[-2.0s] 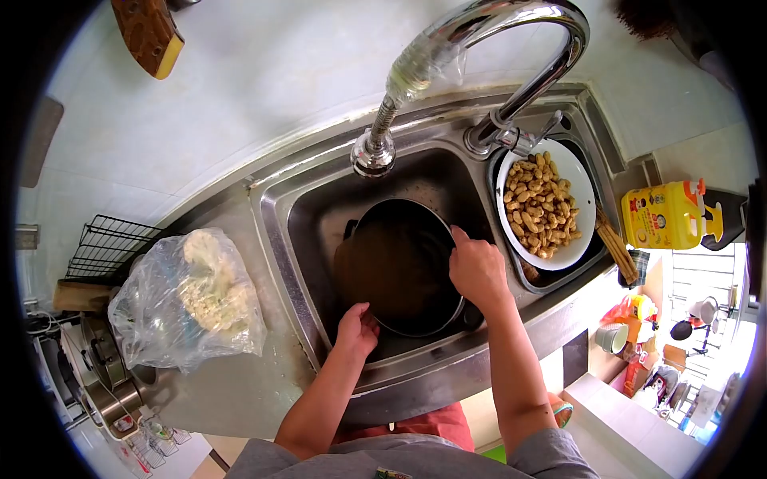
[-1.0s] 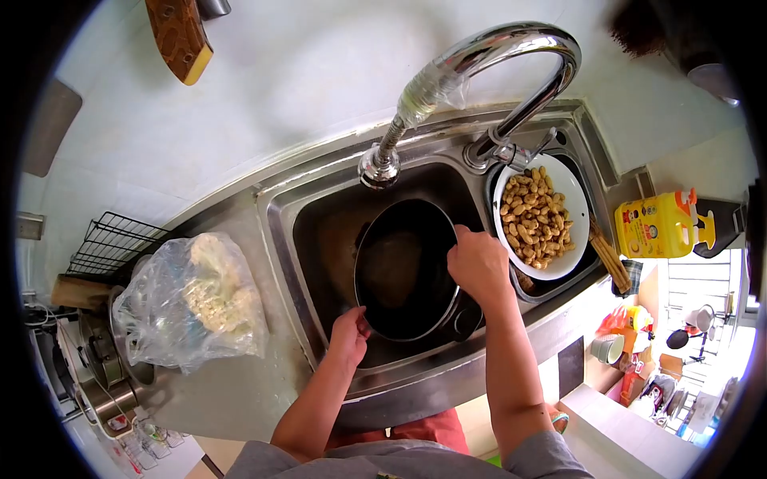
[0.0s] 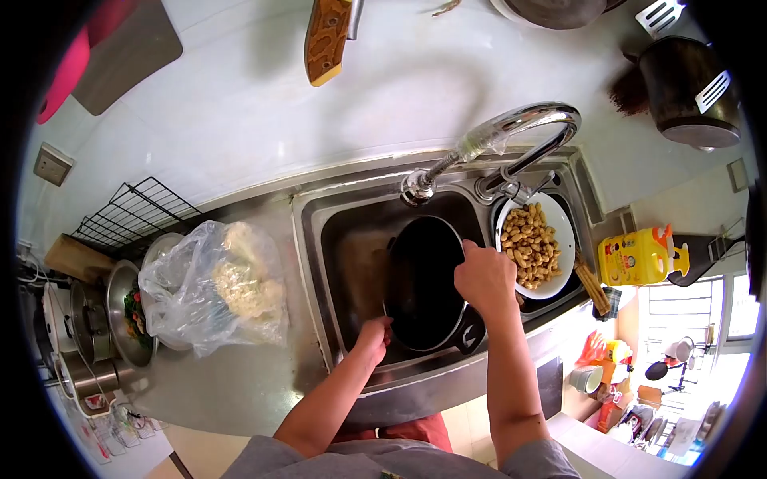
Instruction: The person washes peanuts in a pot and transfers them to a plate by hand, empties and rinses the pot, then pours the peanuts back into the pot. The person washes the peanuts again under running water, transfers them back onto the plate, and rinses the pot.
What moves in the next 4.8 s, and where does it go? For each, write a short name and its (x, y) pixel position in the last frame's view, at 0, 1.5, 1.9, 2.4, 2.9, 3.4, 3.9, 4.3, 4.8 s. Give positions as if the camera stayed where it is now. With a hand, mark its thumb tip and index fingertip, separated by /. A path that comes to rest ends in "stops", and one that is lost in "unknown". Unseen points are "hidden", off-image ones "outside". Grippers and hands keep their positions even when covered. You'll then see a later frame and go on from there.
black two-handled pot: (425, 283) (411, 277) (408, 275) (432, 270) (432, 270) (432, 270) (432, 270) (432, 270) (410, 275)
curved chrome faucet spout: (500, 128) (500, 128) (500, 128) (512, 114) (521, 130) (522, 130) (517, 129) stops
left hand: (390, 317)/(388, 320) (380, 323)/(377, 316) (379, 317)/(377, 310) (433, 200)/(406, 161) (443, 225)/(424, 194) (439, 226)/(422, 192) (439, 224)/(421, 192) (380, 250)/(362, 237) (364, 295)/(365, 287)
right hand: (469, 265)/(471, 260) (463, 266)/(463, 248) (455, 269)/(455, 254) (542, 188)/(547, 188) (542, 173)/(539, 189) (544, 176)/(539, 194) (541, 184)/(538, 193) (471, 249)/(470, 243) (456, 277)/(459, 262)

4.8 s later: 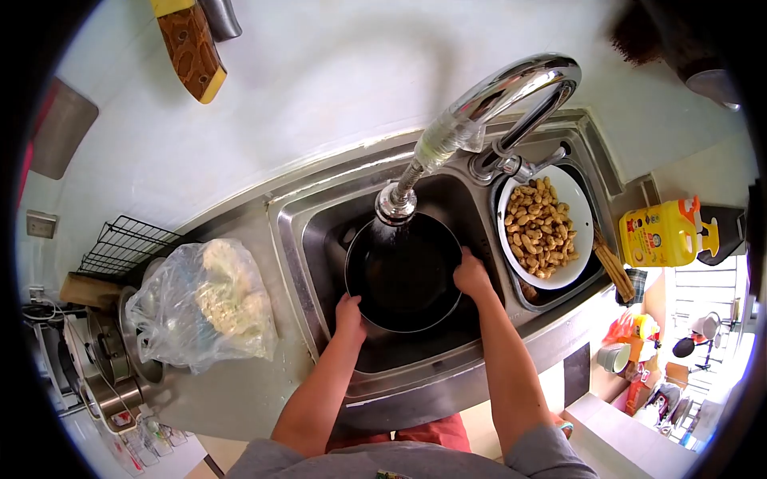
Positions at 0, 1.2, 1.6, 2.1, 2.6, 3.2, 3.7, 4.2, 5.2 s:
black two-handled pot: (404, 272) (446, 271) (430, 257) (394, 290) (397, 294) (399, 288) (420, 274) (404, 257) (390, 269)
left hand: (360, 296)/(361, 287) (375, 272)/(379, 262) (354, 263)/(350, 259) (315, 274)/(318, 279) (352, 249)/(344, 235) (323, 279)/(325, 266) (344, 291)/(349, 283) (334, 295)/(330, 276) (343, 319)/(339, 299)
right hand: (459, 268)/(463, 250) (502, 307)/(519, 278) (494, 285)/(509, 257) (458, 299)/(454, 288) (448, 322)/(446, 322) (462, 313)/(467, 303) (486, 306)/(501, 278) (463, 266)/(472, 248) (421, 279)/(419, 265)

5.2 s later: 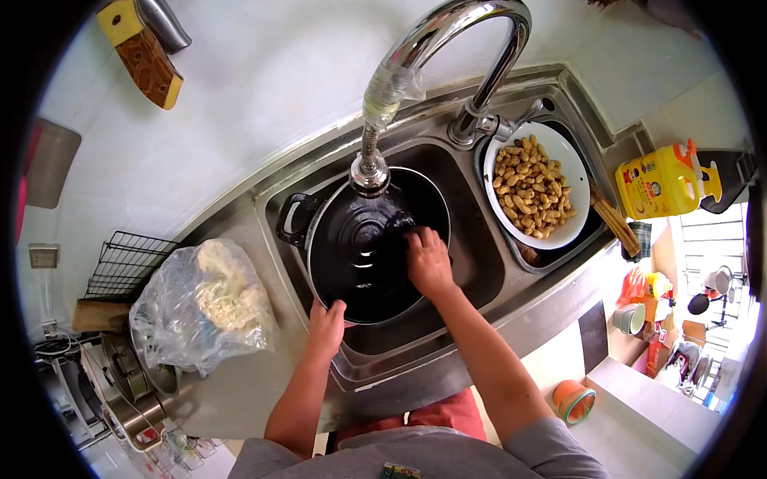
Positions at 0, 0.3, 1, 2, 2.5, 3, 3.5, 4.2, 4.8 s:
black two-handled pot: (379, 245) (371, 245) (383, 265) (389, 271) (382, 284) (395, 268) (398, 247) (394, 239) (415, 232)
left hand: (340, 302)/(335, 282) (340, 306)/(330, 283) (340, 309)/(342, 293) (347, 311)/(329, 276) (360, 283)/(317, 238) (358, 293)/(329, 256) (367, 284)/(361, 276) (359, 278)/(357, 273) (434, 281)/(424, 259)
right hand: (414, 252)/(410, 238) (377, 309)/(370, 294) (458, 252)/(468, 220) (464, 271)/(458, 249) (436, 312)/(425, 312) (460, 281)/(453, 266) (454, 247)/(459, 222) (447, 240)/(452, 219) (558, 245)/(561, 235)

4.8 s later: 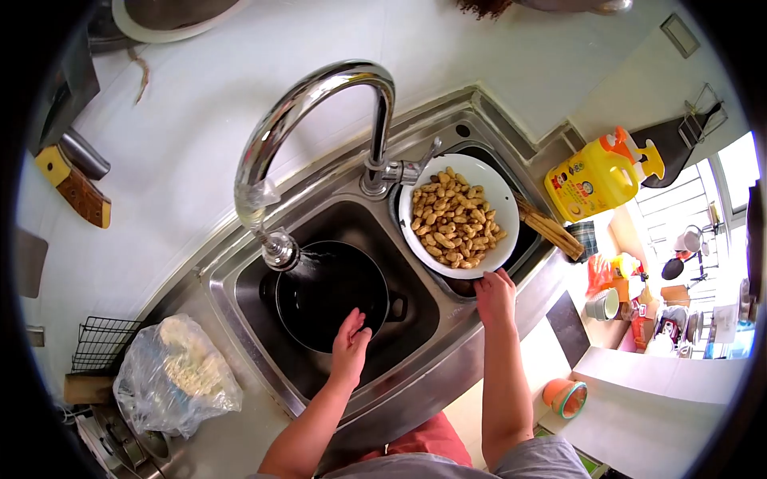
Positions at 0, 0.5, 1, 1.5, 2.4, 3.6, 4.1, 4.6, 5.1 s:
white enamel plate: (459, 216) (456, 217) (463, 265) (337, 361) (304, 359) (298, 335) (291, 354) (336, 303) (342, 297)
peanuts in shells: (454, 219) (450, 221) (458, 269) (338, 365) (309, 347) (335, 299) stops
left hand: (368, 330)/(357, 310) (390, 327)/(387, 309) (378, 323)/(379, 307) (276, 391)/(274, 356) (250, 365)/(249, 334) (240, 310)/(253, 293) (236, 331)/(242, 310) (279, 320)/(279, 314) (278, 314)/(285, 307)
right hand: (488, 271)/(490, 260) (490, 257)/(486, 257) (505, 310)/(502, 304) (397, 386)/(402, 367) (358, 378)/(356, 373) (349, 373)/(346, 376) (342, 388)/(341, 392) (381, 339)/(393, 323) (387, 338)/(405, 318)

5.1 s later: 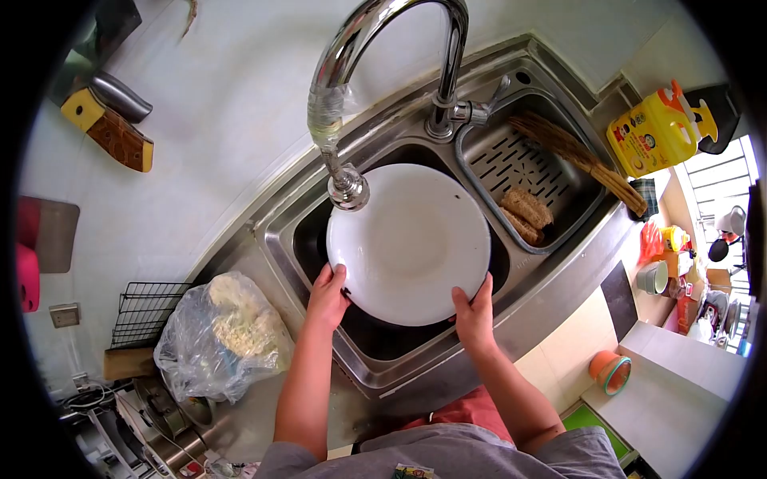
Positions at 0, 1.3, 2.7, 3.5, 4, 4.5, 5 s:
white enamel plate: (409, 244) (432, 256) (555, 175) (525, 165) stops
left hand: (340, 264)/(347, 257) (357, 285)/(366, 283) (396, 301)/(403, 293) (389, 299)/(394, 292) (369, 274)/(355, 271) (361, 248)/(363, 243) (364, 241)/(361, 239)
right hand: (457, 287)/(476, 266) (496, 290)/(503, 264) (599, 210)/(605, 202) (570, 197)/(582, 189) (423, 218)/(421, 212) (376, 254)/(381, 226) (367, 251)/(369, 229)

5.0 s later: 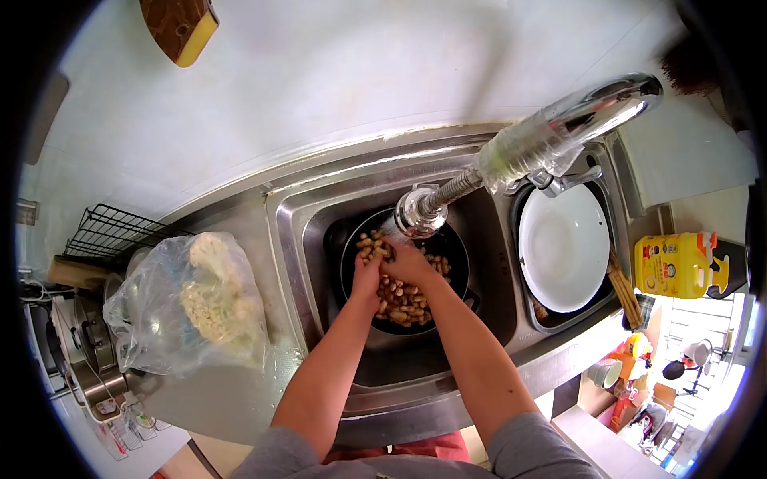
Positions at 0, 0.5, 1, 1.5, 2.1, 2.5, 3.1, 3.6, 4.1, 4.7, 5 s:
left hand: (381, 254)/(375, 249) (383, 265)/(374, 254) (374, 263)/(362, 257) (373, 263)/(365, 252) (377, 298)/(360, 282) (377, 301)/(361, 284) (382, 296)/(363, 285) (378, 297)/(358, 287) (374, 294)/(358, 293) (374, 296)/(363, 290) (377, 299)/(367, 287)
right hand: (378, 265)/(386, 241) (401, 266)/(411, 240) (406, 263)/(424, 245) (401, 251)/(413, 229) (374, 269)/(381, 241) (401, 266)/(411, 239) (386, 281)/(390, 255) (383, 289)/(375, 266) (382, 285)/(370, 257) (386, 272)/(389, 265) (368, 269)/(366, 258)

